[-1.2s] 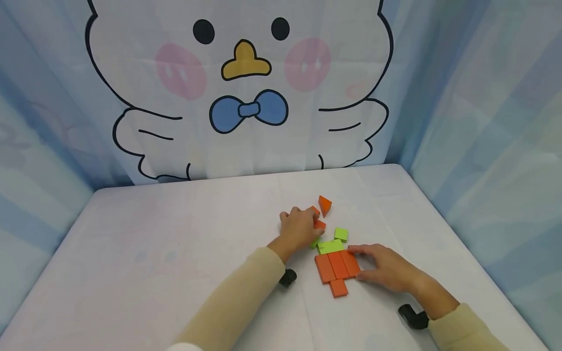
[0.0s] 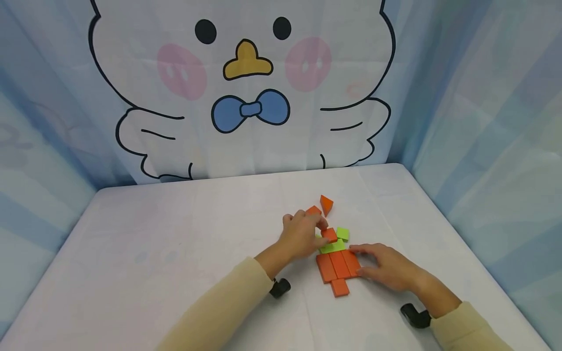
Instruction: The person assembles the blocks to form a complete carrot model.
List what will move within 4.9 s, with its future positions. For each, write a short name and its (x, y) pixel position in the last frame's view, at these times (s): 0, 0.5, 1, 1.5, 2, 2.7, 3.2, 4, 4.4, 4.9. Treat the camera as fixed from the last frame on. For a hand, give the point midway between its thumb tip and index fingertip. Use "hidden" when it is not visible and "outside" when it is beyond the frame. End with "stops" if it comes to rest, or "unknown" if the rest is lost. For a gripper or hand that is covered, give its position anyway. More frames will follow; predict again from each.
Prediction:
orange square block: (329, 235) (334, 260) (349, 277) (356, 283) stops
left hand: (329, 235) (332, 257) (347, 274) (356, 279) (353, 282) (341, 280) (341, 280) (308, 232) (305, 217) (307, 214)

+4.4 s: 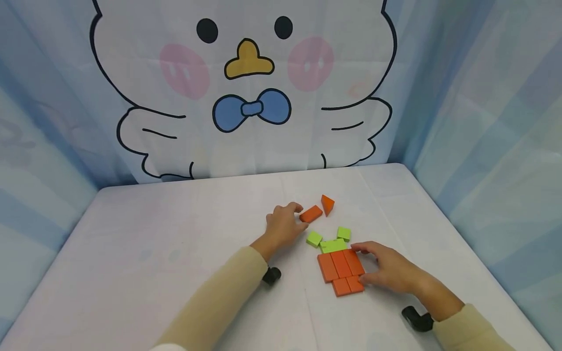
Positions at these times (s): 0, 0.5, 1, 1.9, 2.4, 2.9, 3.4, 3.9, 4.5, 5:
orange rectangular block: (311, 214) (312, 213) (308, 213) (329, 261) (342, 283) (355, 298) stops
left hand: (306, 217) (307, 214) (305, 214) (322, 260) (336, 284) (348, 300) (350, 302) (347, 301) (346, 300) (344, 286)

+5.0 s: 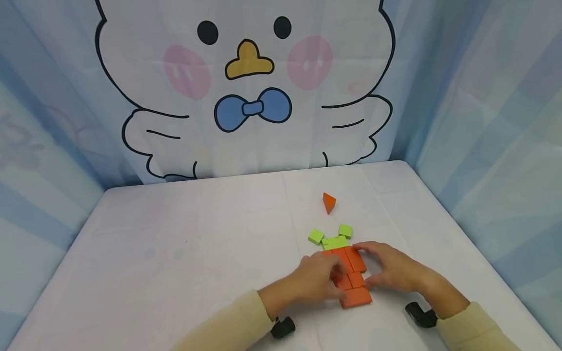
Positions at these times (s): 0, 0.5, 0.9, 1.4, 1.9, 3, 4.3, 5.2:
orange triangular block: (329, 203) (329, 203) (329, 203) (329, 200) (333, 206) (332, 211) (336, 271) (358, 307)
left hand: (346, 282) (323, 215) (325, 209) (329, 200) (329, 205) (334, 209) (340, 271) (358, 308)

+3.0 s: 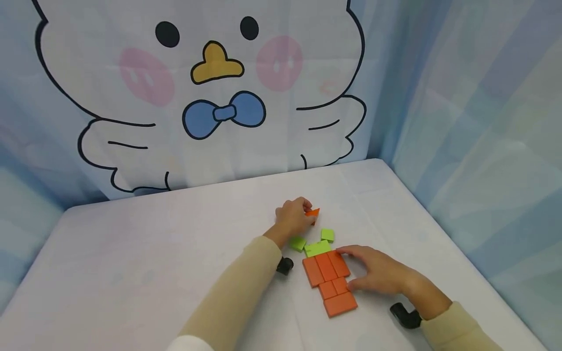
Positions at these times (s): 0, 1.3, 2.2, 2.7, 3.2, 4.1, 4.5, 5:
orange triangular block: (313, 215) (319, 279) (343, 315) stops
left hand: (314, 213) (323, 279) (344, 315) (343, 315) (338, 313) (326, 294) stops

